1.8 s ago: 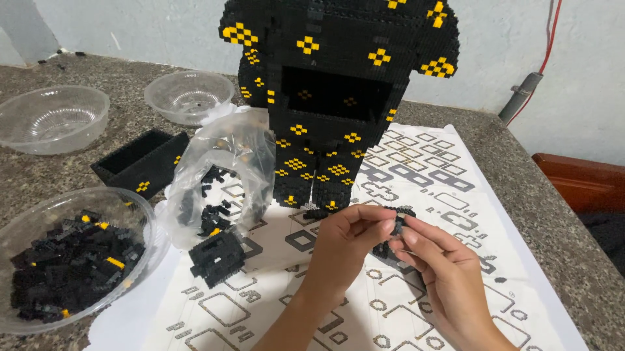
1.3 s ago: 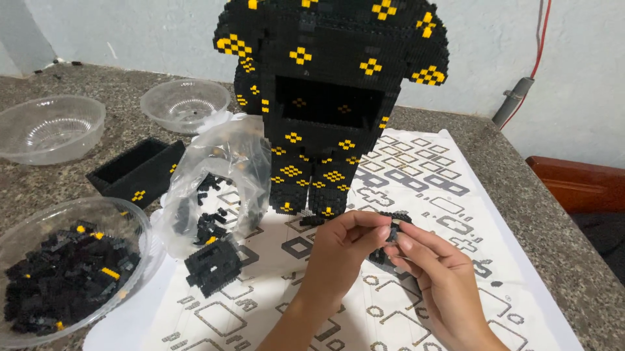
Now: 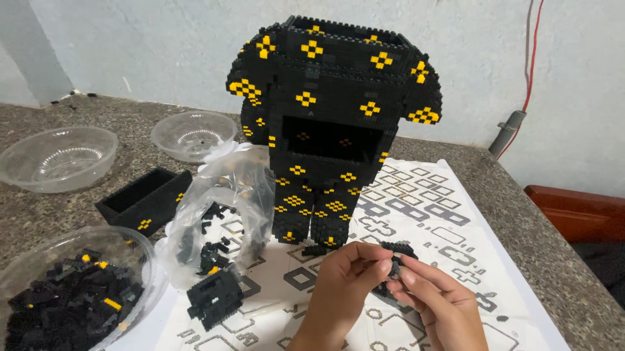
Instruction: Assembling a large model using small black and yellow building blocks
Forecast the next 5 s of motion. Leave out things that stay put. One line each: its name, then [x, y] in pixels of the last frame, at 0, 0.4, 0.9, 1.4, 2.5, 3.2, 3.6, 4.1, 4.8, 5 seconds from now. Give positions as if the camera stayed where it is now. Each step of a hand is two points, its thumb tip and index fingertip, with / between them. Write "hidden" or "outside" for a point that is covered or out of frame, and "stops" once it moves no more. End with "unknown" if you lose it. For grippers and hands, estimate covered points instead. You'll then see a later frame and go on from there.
small black block assembly: [394, 267] [395, 267] [398, 268] [401, 266] [404, 271] [405, 271] [395, 271] [401, 269] [400, 280] [399, 278]
left hand: [388, 264]/[387, 258] [387, 264]/[388, 258] [390, 265]/[393, 261] [392, 267]/[393, 262] [396, 270]/[402, 265] [398, 273]/[405, 268] [392, 281]/[395, 276] [391, 281]/[397, 265] [396, 275]/[398, 274] [394, 279]/[393, 275]
right hand: [407, 278]/[402, 259] [407, 278]/[403, 259] [402, 282]/[405, 260] [399, 283]/[406, 259] [404, 287]/[409, 263] [402, 289]/[409, 255] [398, 295]/[401, 256] [398, 295]/[406, 255] [406, 282]/[395, 261] [404, 285]/[397, 261]

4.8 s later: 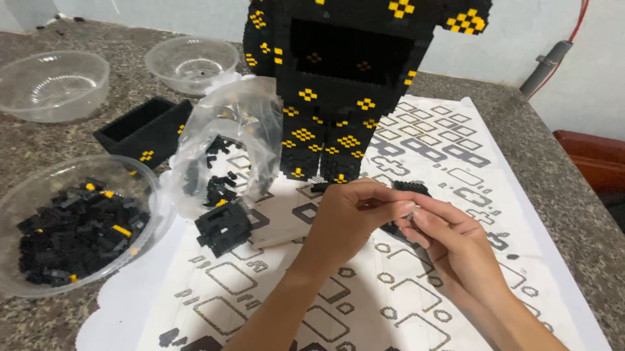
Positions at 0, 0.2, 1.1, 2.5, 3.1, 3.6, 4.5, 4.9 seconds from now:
small black block assembly: [413, 212] [411, 210] [397, 220] [371, 243] [372, 241] [371, 239] [348, 227] [361, 209]
small white plastic mallet: [293, 234] [293, 234] [293, 234] [349, 235] [364, 230] [359, 213] [279, 139] [311, 209]
left hand: [410, 205]/[413, 205] [408, 209]/[407, 205] [403, 205]/[398, 208] [370, 233]/[361, 243] [379, 229]/[371, 237] [371, 213]/[367, 226] [293, 138]/[299, 147] [319, 210]/[329, 213]
right hand: [418, 215]/[408, 195] [416, 218]/[409, 196] [406, 224]/[398, 202] [379, 253]/[370, 221] [381, 251]/[367, 223] [380, 253]/[372, 221] [339, 233]/[338, 210] [358, 219]/[366, 202]

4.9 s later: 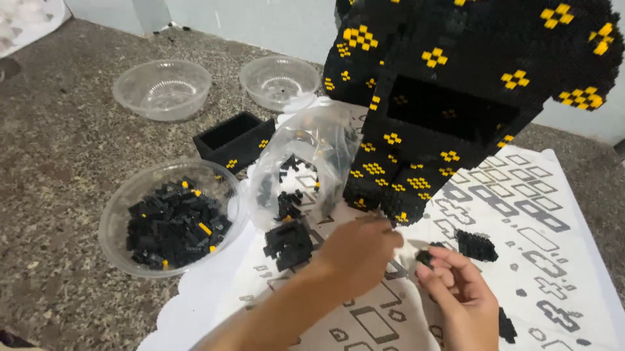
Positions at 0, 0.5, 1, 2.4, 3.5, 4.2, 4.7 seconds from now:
small black block assembly: [425, 258] [420, 263] [414, 264] [414, 260] [416, 263] [417, 279] [396, 270]
small white plastic mallet: [376, 249] [367, 255] [367, 255] hidden hidden [388, 258] [404, 243]
left hand: [383, 250]/[392, 255] [274, 176]/[294, 179] [289, 202]/[294, 204] [414, 256]/[421, 247] [414, 254]/[420, 250] [391, 265]/[394, 248] [412, 246]/[406, 253]
right hand: [421, 269]/[431, 252] [421, 262]/[419, 247] [408, 273]/[416, 254] [419, 273]/[420, 253] [418, 274]/[419, 252] [428, 287]/[420, 272] [416, 277]/[411, 262]

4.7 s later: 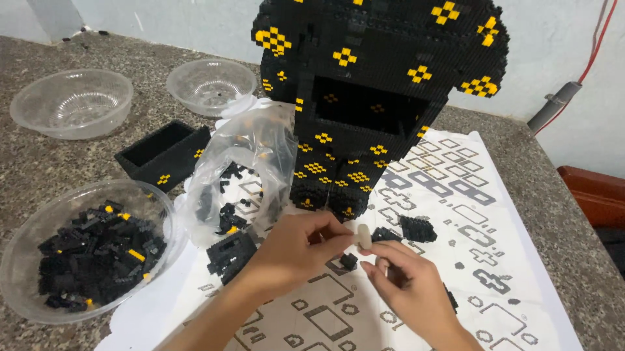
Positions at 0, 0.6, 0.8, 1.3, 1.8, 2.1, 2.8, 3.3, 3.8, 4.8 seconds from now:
small white plastic mallet: [342, 239] [328, 253] [328, 247] [337, 253] [341, 252] [330, 261] [315, 210] [313, 207] [314, 213] [315, 250]
left hand: [352, 240]/[347, 247] [346, 252]/[340, 259] [354, 250]/[338, 263] [361, 252]/[348, 262] [356, 257]/[351, 263] [356, 256]/[340, 271] [330, 212]/[335, 214] [325, 209]/[330, 210] [326, 213]/[331, 219] [341, 248]/[331, 258]
right hand: [364, 268]/[357, 255] [356, 273]/[351, 255] [357, 274]/[351, 255] [356, 275]/[352, 258] [358, 272]/[353, 261] [361, 274]/[353, 254] [357, 274]/[349, 254] stops

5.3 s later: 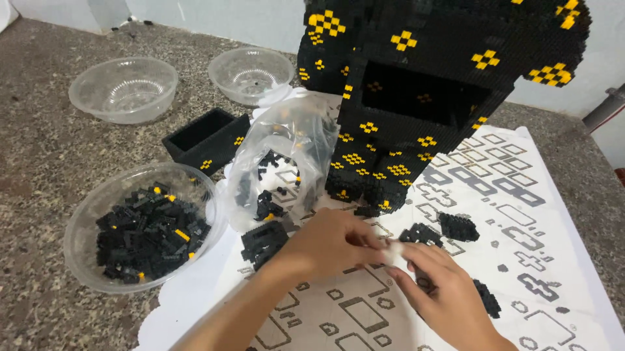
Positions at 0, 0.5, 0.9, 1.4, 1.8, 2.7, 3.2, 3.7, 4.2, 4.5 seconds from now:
small black block assembly: [382, 257] [382, 257] [382, 257] [382, 257] [382, 257] [385, 265] [392, 268] stops
small white plastic mallet: [368, 250] [382, 239] [382, 242] [368, 237] [367, 243] [331, 228] stops
left hand: [383, 251]/[380, 254] [395, 246]/[390, 254] [393, 251]/[384, 257] [398, 238]/[388, 248] [397, 241]/[386, 253] [281, 160]/[282, 166] [245, 190]/[278, 168] [254, 202]/[282, 189] [260, 209]/[270, 208] [278, 172]/[276, 183]
right hand: [392, 270]/[389, 253] [392, 271]/[392, 250] [393, 272]/[392, 240] [392, 273]/[391, 241] [393, 272]/[390, 245] [384, 280]/[380, 243] [385, 278]/[378, 253] stops

